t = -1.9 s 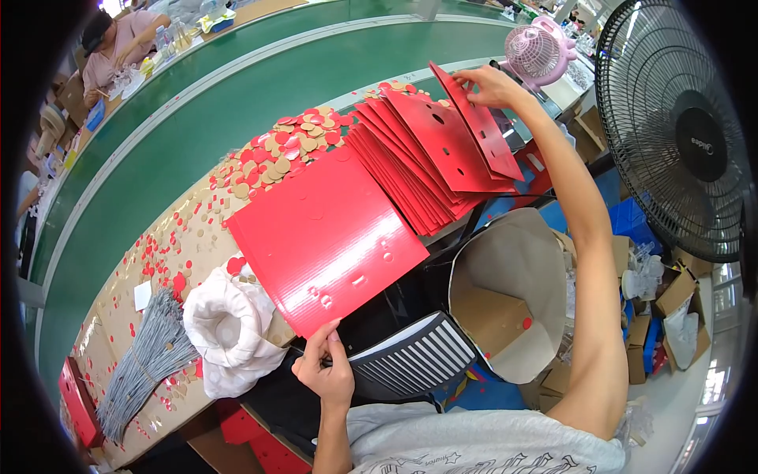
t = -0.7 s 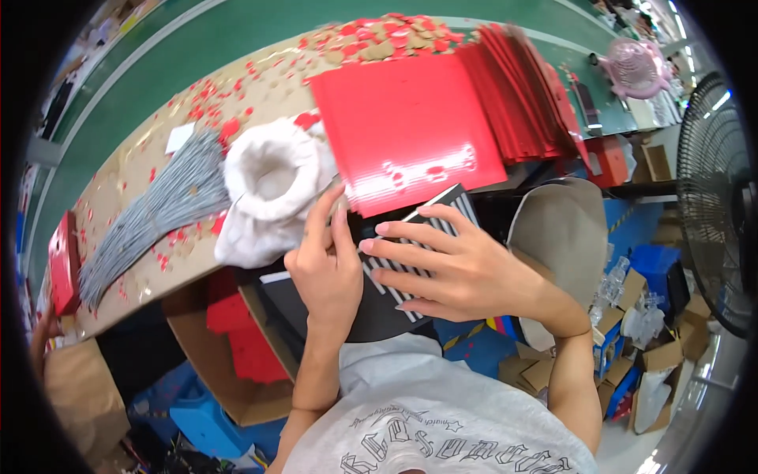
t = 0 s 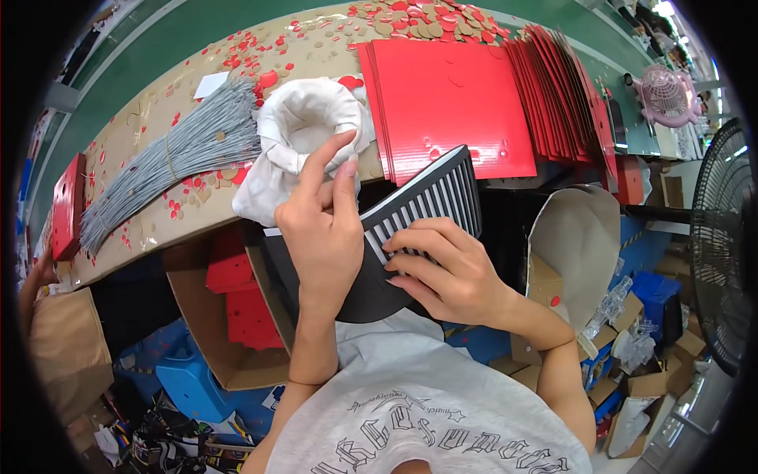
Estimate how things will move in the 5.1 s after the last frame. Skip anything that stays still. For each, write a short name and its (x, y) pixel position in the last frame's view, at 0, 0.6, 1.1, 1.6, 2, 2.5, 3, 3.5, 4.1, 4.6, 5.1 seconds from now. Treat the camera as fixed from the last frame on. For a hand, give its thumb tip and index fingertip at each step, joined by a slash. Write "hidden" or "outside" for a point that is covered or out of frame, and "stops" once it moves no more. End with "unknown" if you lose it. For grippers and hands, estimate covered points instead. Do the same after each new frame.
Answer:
black sheet of adhesive strips: (385, 249) (409, 233) (427, 255) stops
red punched card: (448, 107) (448, 107) (448, 107) (448, 107) (448, 107) (448, 107) (448, 107) (448, 107) (447, 107) outside (600, 125)
left hand: (350, 166)/(350, 140) (336, 162)/(335, 138) (424, 202)/(418, 156) (434, 207)/(433, 165) (430, 204)/(431, 158) (421, 195)/(431, 161) (424, 195)/(433, 161) (429, 194)/(431, 162) (425, 185)/(431, 154) (432, 233)/(451, 204) (447, 226)/(461, 210)
right hand: (400, 279)/(397, 265) (389, 277)/(400, 273) (433, 122)/(433, 118) (427, 130)/(430, 131) (426, 131)/(424, 122) (460, 94)/(459, 72) (456, 66)/(456, 57) (452, 76)/(444, 46) (457, 61)/(449, 42) unknown

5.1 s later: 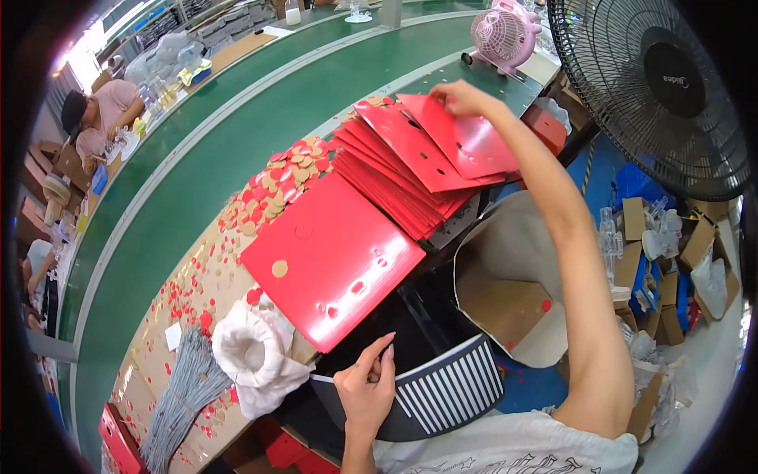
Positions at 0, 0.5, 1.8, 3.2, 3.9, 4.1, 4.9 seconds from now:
black sheet of adhesive strips: (409, 397) (409, 397) (431, 253) (433, 299) (174, 354) (195, 356) (195, 356)
stack of red punched cards: (391, 172) (391, 172) (405, 151) (426, 155) (452, 98) (477, 84) (428, 129)
left hand: (388, 350)/(386, 334) (392, 346)/(392, 330) (466, 188)/(441, 143) (443, 224)/(421, 179) (124, 311)/(127, 324) (164, 238)/(140, 238) (318, 103)/(341, 97)
right hand: (448, 105)/(427, 94) (453, 108)/(432, 99) (417, 103)/(397, 91) (473, 143)/(464, 143) (512, 126)/(501, 115) (524, 123)/(523, 104) (460, 158)/(460, 128)

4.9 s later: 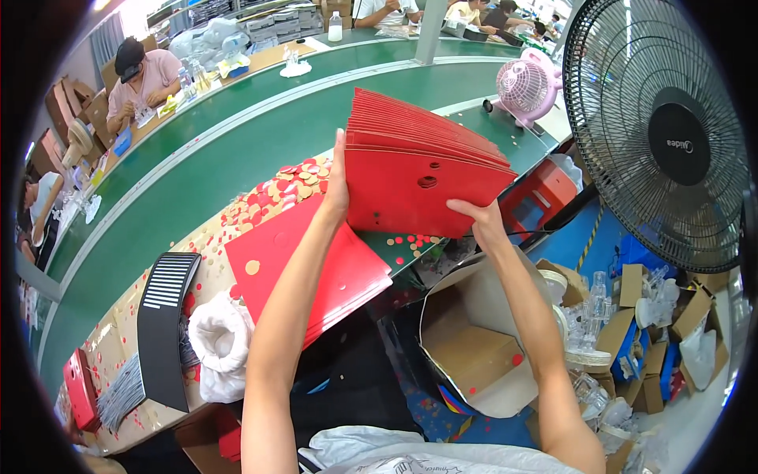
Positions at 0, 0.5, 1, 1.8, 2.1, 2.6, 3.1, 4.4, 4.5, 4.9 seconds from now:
stack of red punched cards: (420, 172) (420, 164) (446, 135) outside outside outside (285, 472) (296, 463) (294, 465) (285, 462)
left hand: (325, 130)/(350, 126) (338, 131)/(354, 125) (358, 99)/(369, 83) outside outside outside outside (304, 473)/outside outside (289, 471)/outside
right hand: (449, 204)/(456, 175) (445, 201)/(455, 174) (500, 181)/(498, 159) outside outside/(259, 470) (264, 471)/(255, 459) (265, 471)/(263, 462) (266, 471)/(272, 463) (267, 472)/(272, 465) (273, 469)/(271, 461)

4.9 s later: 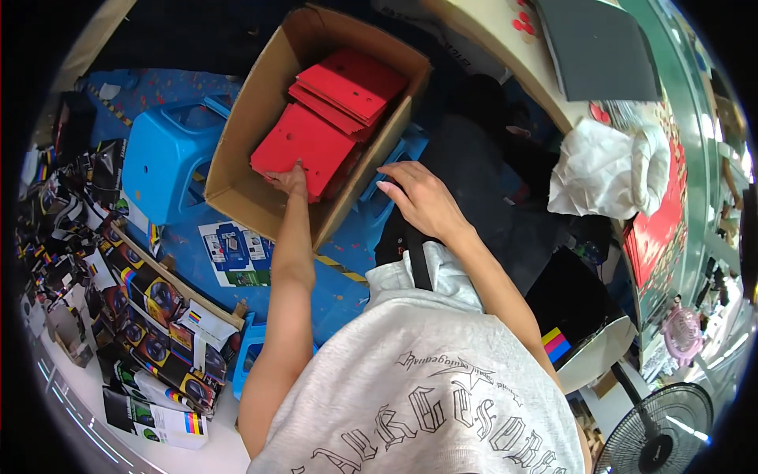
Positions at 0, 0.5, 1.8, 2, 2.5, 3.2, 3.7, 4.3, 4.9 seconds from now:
black sheet of adhesive strips: (598, 50) (598, 50) (719, 207) (670, 258) (572, 278) (578, 256) stops
left hand: (294, 158)/(255, 175) (266, 161)/(248, 165) unknown
right hand: (381, 186)/(382, 173) (419, 170)/(412, 159) (691, 222)/(718, 227) (642, 311)/(660, 304) (577, 327)/(589, 321) (637, 207)/(636, 205) (658, 211)/(663, 205) (656, 217)/(663, 211) (653, 187)/(664, 175)

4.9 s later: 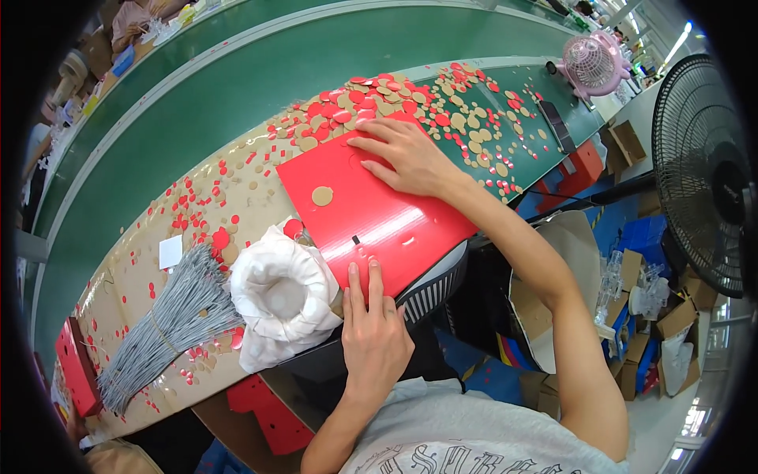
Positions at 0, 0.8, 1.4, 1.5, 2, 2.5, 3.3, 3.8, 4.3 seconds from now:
black sheet of adhesive strips: (409, 314) (409, 314) (391, 330) (386, 337) (389, 333) (398, 340) (424, 315) stops
red punched card: (370, 207) (429, 117) (493, 164) stops
right hand: (367, 163)/(353, 138) (430, 47)/(423, 31) (415, 319)/(391, 313) (411, 344)/(387, 337) (428, 361)/(421, 351) (450, 368)/(453, 355) (373, 223)/(375, 219) (385, 175)/(377, 155) (370, 143)/(356, 120)

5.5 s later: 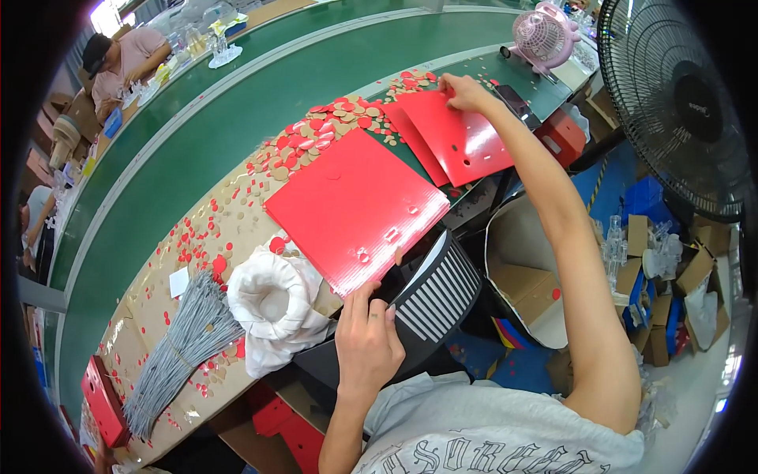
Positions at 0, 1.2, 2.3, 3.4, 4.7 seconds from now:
black sheet of adhesive strips: (409, 314) (389, 317) (411, 316) stops
red punched card: (462, 134) (444, 133) stops
left hand: (385, 309)/(383, 309) (347, 287)/(353, 301) (400, 298)/(390, 296) (392, 297)/(381, 292) (390, 304)/(383, 306)
right hand: (449, 104)/(443, 89) (418, 334)/(415, 326) (351, 238)/(351, 235) (350, 193)/(333, 175) (332, 144)/(315, 126)

